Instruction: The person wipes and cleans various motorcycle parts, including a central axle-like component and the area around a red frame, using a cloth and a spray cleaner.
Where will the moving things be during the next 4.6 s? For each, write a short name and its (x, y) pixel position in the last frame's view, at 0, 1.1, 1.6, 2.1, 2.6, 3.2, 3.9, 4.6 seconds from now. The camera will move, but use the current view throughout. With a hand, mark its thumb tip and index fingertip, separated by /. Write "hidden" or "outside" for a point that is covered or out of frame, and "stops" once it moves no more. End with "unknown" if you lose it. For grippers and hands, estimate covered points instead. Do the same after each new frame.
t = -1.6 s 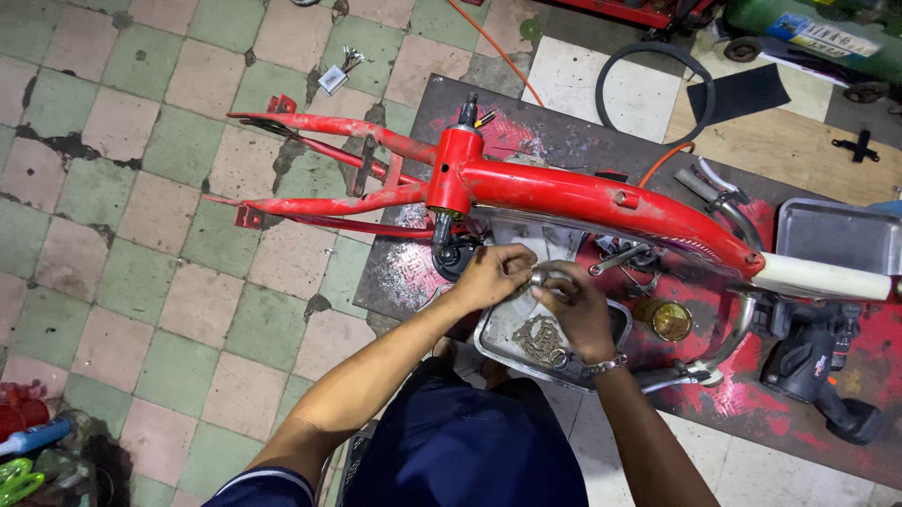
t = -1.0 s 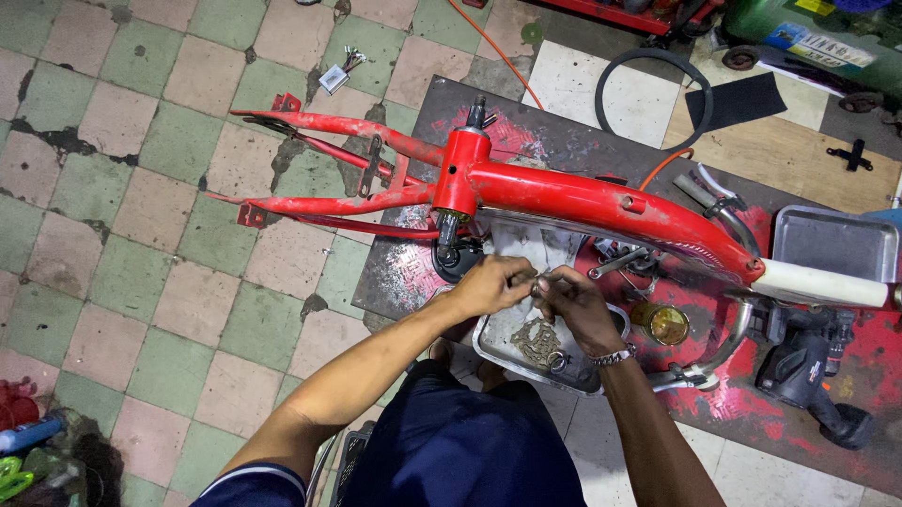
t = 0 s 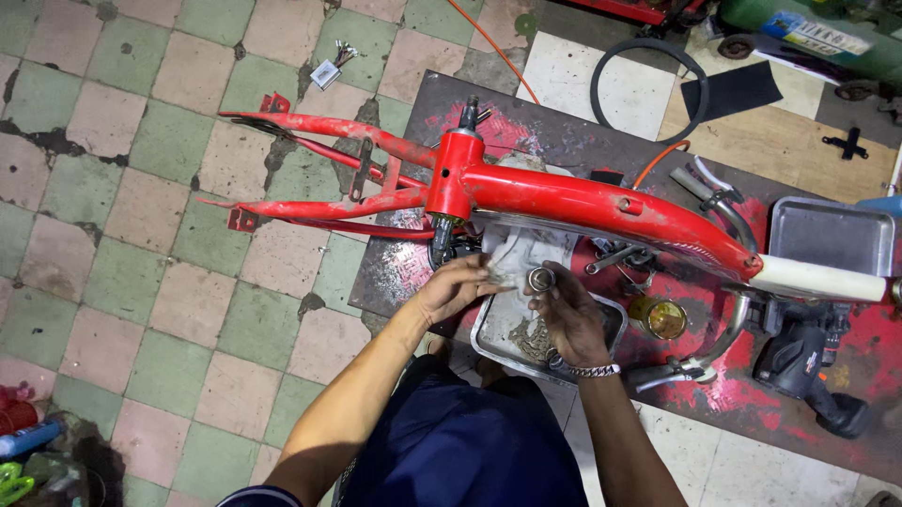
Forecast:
small threaded metal bearing cup: (540, 279) (583, 322) outside outside outside outside outside outside
left hand: (483, 268)/(488, 267) (595, 350)/(598, 306) outside outside outside outside outside outside
right hand: (552, 295)/(547, 268) (597, 337)/(590, 330) outside outside unknown

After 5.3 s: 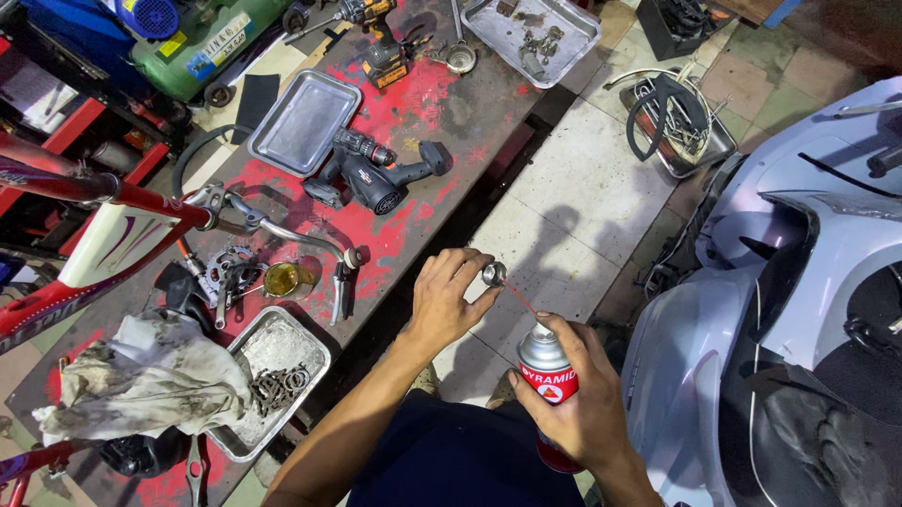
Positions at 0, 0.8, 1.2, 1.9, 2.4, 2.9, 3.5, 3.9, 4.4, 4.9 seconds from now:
small threaded metal bearing cup: (493, 273) (503, 282) (490, 276) (361, 333) (246, 401) (221, 429) (180, 441) (172, 437) (183, 421) (184, 411)
red aerosol spray can with straw: (551, 396) (553, 394) (549, 391) (408, 324) (303, 324) (268, 338) (251, 347) stops
stained white cloth rag: (145, 383) (145, 383) (145, 383) (145, 383) (145, 383) (145, 383) (186, 405) (143, 421) (124, 427) (122, 419)
left hand: (496, 293)/(488, 262) (505, 307)/(506, 266) (493, 300)/(491, 264) (375, 346)/(357, 325) (261, 403)/(231, 399) (232, 432)/(208, 429) (193, 445)/(170, 441) (189, 441)/(165, 431) (195, 427)/(177, 409) (192, 418)/(179, 401)
right hand: (510, 381)/(545, 314) (515, 383)/(546, 312) (515, 383)/(542, 314) (430, 344)/(448, 291) (337, 334)/(320, 296) (322, 340)/(320, 298) (266, 361)/(274, 353) (243, 381)/(237, 385) (234, 391)/(229, 389) (238, 385)/(234, 382)

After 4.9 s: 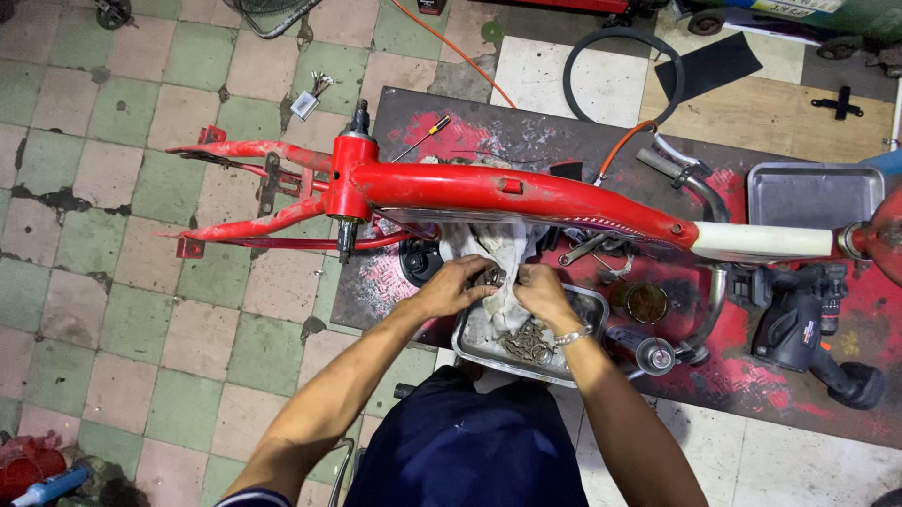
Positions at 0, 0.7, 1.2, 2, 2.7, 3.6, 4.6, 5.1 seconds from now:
small threaded metal bearing cup: (493, 277) (490, 269) (482, 256) (494, 262) (504, 268) hidden hidden hidden
stained white cloth rag: (496, 261) (491, 250) (495, 261) (512, 283) (515, 265) (510, 272) (504, 266) (500, 263)
left hand: (495, 292)/(495, 264) (496, 287)/(493, 269) (490, 256)/(489, 267) (498, 292)/(514, 277) (509, 288)/(506, 257) (508, 282)/(511, 261) (508, 268)/(511, 261) (496, 274)/(501, 260)
right hand: (511, 286)/(507, 277) (512, 279)/(507, 274) (514, 276)/(509, 266) (521, 281)/(514, 289) (515, 281)/(511, 266) (520, 278)/(515, 276) (534, 273)/(515, 279) (527, 272)/(508, 275)

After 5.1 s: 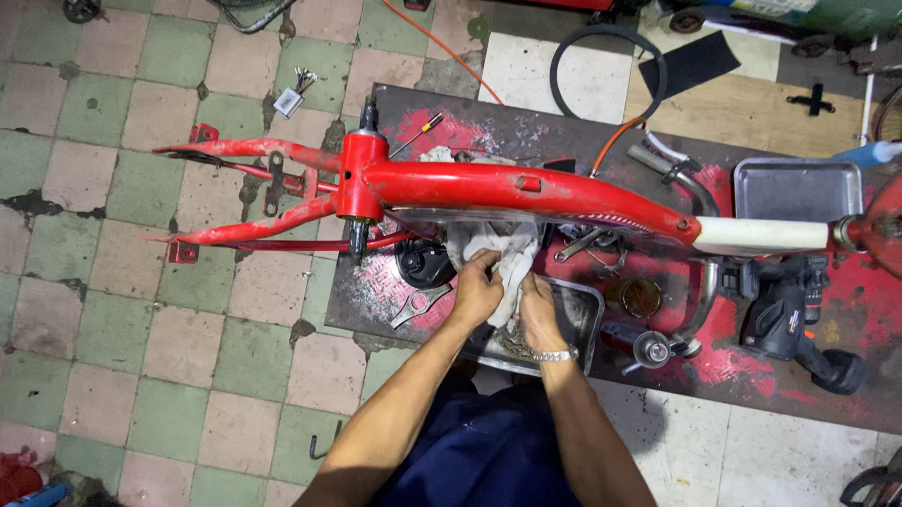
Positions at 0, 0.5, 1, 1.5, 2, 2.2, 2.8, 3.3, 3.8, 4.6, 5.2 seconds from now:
small threaded metal bearing cup: hidden hidden hidden (513, 273) (528, 263) (520, 266) (503, 283) (531, 268) (513, 281) (518, 292) hidden
stained white cloth rag: (505, 262) (506, 265) (502, 259) (498, 255) (488, 263) (490, 270) (496, 256) (482, 272) (486, 273) (493, 261) (495, 256)
left hand: (496, 273)/(501, 258) (493, 266)/(501, 253) (505, 263)/(501, 245) (494, 258)/(495, 246) (473, 250)/(482, 239) (488, 258)/(489, 244) (501, 246)/(494, 240) (450, 272)/(440, 270) (481, 281)/(495, 266) (505, 289)/(502, 287) (511, 286)/(507, 277)
right hand: (527, 270)/(508, 274) (536, 267)/(522, 270) (517, 277)/(524, 264) (502, 274)/(510, 265) (542, 269)/(528, 252) (526, 264)/(514, 249) (506, 291)/(503, 280) (548, 270)/(533, 266) (520, 284)/(509, 269) (513, 289)/(514, 302) (529, 271)/(530, 298)

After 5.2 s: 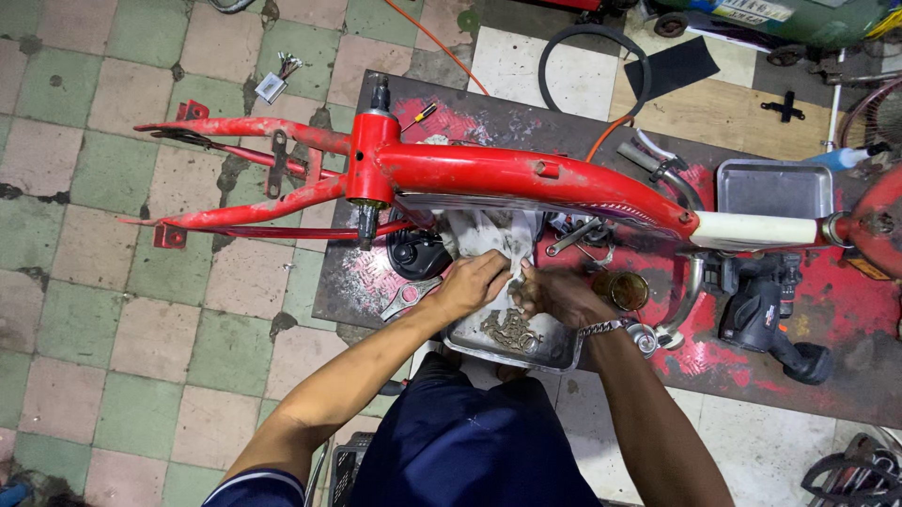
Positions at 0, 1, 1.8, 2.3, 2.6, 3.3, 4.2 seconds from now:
small threaded metal bearing cup: hidden (507, 276) (517, 268) (516, 260) (536, 257) (541, 274) (341, 316)
stained white cloth rag: (493, 246) (495, 251) (495, 245) (487, 259) (495, 244) (501, 235) (443, 262)
left hand: (510, 276)/(506, 268) (500, 274)/(501, 272) (501, 268)/(497, 262) (484, 269)/(497, 265) (485, 228)/(485, 237) (481, 212)/(473, 192) (356, 330)/(315, 313)
right hand: (527, 263)/(527, 289) (511, 288)/(512, 258) (508, 267)/(510, 276) (515, 277)/(514, 247) (544, 269)/(540, 247) (537, 299)/(555, 264) (373, 337)/(376, 295)

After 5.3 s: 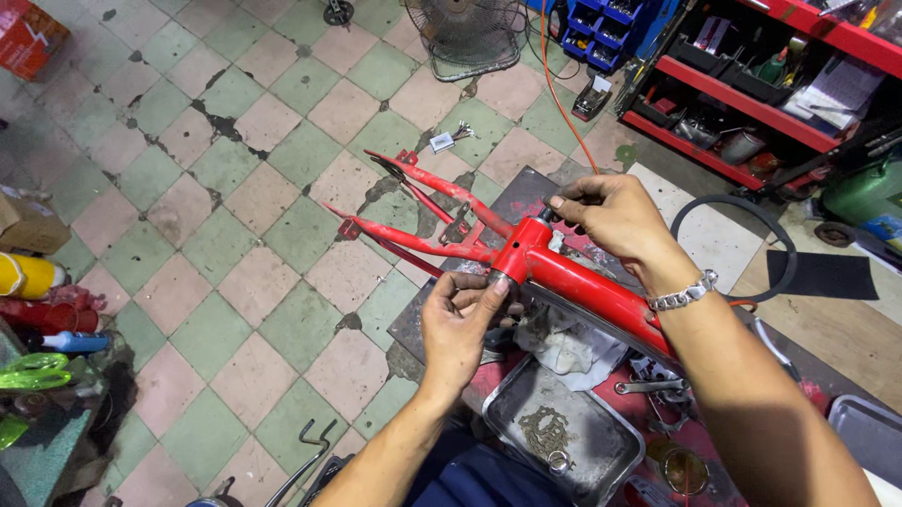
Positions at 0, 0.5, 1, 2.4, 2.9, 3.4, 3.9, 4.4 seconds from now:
left hand: (500, 284)/(490, 285) (513, 290)/(487, 275) (491, 288)/(486, 278) (501, 294)/(482, 274) (507, 287)/(496, 285) (495, 278)/(506, 287) (514, 292)/(487, 272) (517, 292)/(484, 276)

